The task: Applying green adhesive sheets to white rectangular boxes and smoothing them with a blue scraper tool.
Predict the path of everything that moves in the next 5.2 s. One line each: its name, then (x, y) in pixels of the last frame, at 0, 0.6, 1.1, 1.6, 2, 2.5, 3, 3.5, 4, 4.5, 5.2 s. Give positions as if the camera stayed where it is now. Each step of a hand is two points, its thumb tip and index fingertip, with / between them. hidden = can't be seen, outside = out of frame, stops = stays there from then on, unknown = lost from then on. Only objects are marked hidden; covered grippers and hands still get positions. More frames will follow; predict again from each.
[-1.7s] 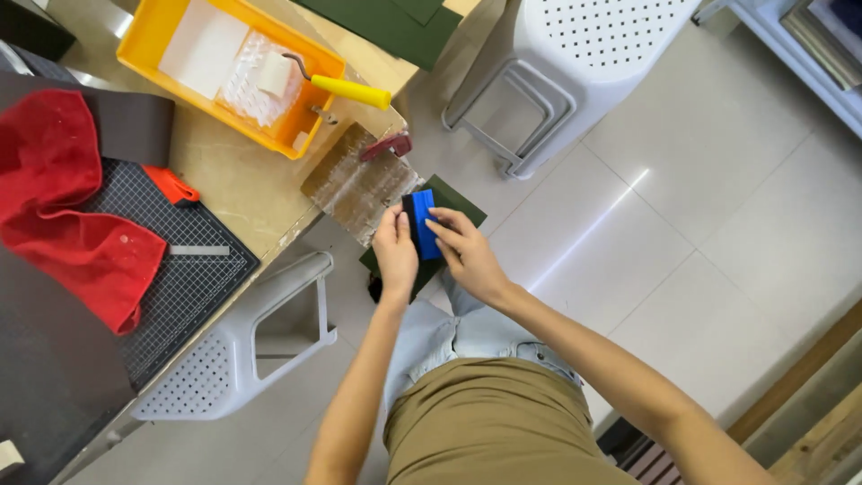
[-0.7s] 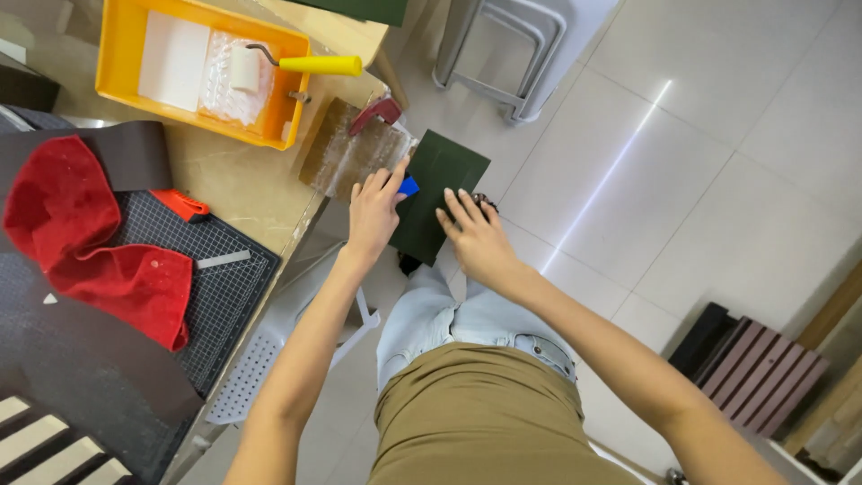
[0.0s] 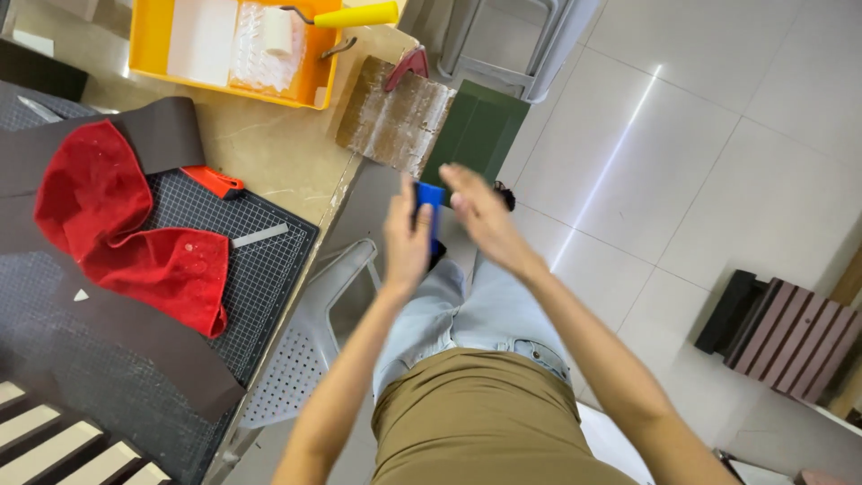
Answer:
blue scraper with black felt edge: (428, 209) (503, 103) (444, 178) (447, 174) (460, 182) (511, 113) (522, 106) hidden hidden hidden (486, 116)
white box covered with green sheet: (474, 137) (465, 138) (467, 124) (468, 125) (466, 127) (473, 132) (482, 122) (478, 108) (472, 117) (478, 122) (469, 126)
left hand: (427, 206)/(408, 175) (416, 172)/(465, 157) (405, 154)/(462, 160) (408, 156)/(466, 162) (412, 148)/(457, 162) (434, 156)/(456, 163) (438, 147)/(460, 163) (427, 147)/(464, 160) (414, 146)/(461, 171) (421, 159)/(458, 180) (420, 153)/(424, 179)
right hand: (453, 195)/(439, 169) (510, 114)/(506, 79) (455, 182)/(440, 163) (454, 177)/(442, 154) (468, 190)/(455, 169) (507, 109)/(532, 80) (529, 102)/(544, 71) (464, 187)/(445, 173) (448, 167)/(423, 174) (447, 182)/(434, 193) (499, 112)/(481, 87)

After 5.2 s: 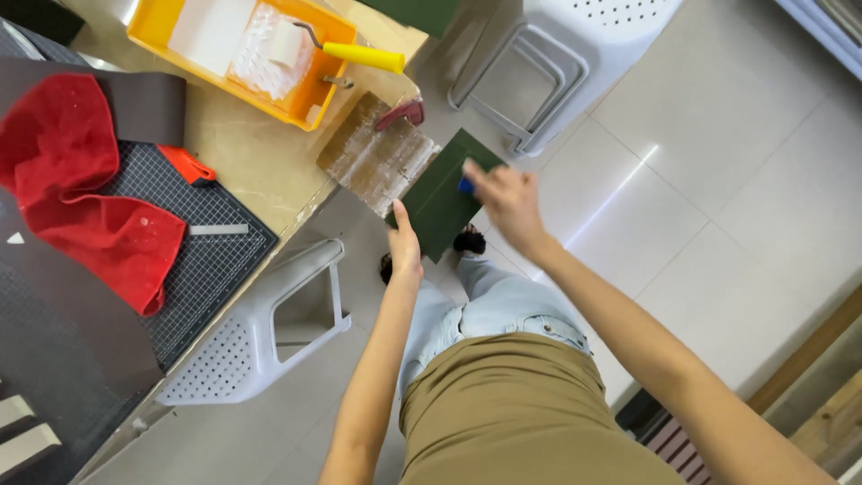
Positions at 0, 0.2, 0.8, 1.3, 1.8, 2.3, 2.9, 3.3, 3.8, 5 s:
blue scraper with black felt edge: (467, 185) (469, 165) (497, 133) (564, 279) (372, 325) (279, 141) (273, 134) stops
white box covered with green sheet: (444, 195) (444, 198) (446, 195) (508, 273) (315, 372) (147, 382) (158, 331) (139, 337) (115, 314) (89, 316)
red cloth: (78, 193) (78, 193) (78, 193) (78, 193) (78, 193) (78, 193) outside (9, 142) stops
metal L-shaped ruler: (218, 229) (218, 229) (218, 229) (218, 229) (218, 229) (218, 229) (218, 229) (126, 223) (143, 239) (114, 251)
orange utility knife: (187, 166) (187, 166) (187, 166) (187, 166) (187, 166) (187, 166) (187, 166) (187, 166) (187, 166) (144, 226)
left hand: (395, 204)/(396, 223) (392, 207)/(389, 223) (367, 216)/(387, 220) (459, 272)/(462, 281) (331, 389)/(329, 375) (127, 433)/(137, 427) (143, 372)/(120, 388) (186, 297)/(167, 302) (160, 262)/(148, 256) (116, 259)/(131, 263)
right hand: (476, 190)/(463, 167) (481, 163)/(468, 150) (503, 109)/(498, 94) (540, 249)/(537, 258) (308, 347)/(306, 363) (174, 191)/(179, 150) (34, 197)/(22, 179) (190, 228)/(155, 215) (219, 269)/(187, 254) (128, 245)/(91, 218)

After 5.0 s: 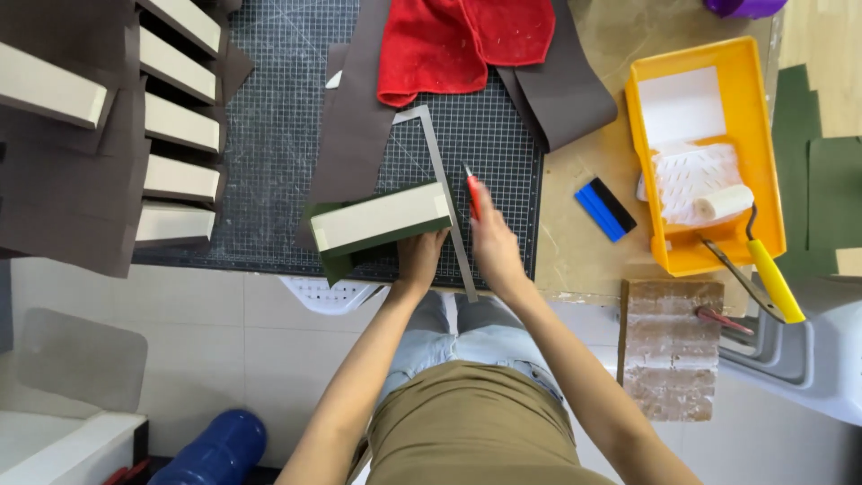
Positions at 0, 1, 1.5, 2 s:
metal L-shaped ruler: (447, 199) (445, 207) (445, 198) (439, 178)
orange utility knife: (474, 197) (520, 281) (556, 228) (556, 228)
left hand: (452, 216)/(449, 221) (450, 230)/(446, 228) (455, 214)/(447, 224) (472, 223)/(427, 204)
right hand: (471, 215)/(475, 174) (513, 288)/(498, 262) (459, 269)/(478, 231) (467, 263)/(473, 245)

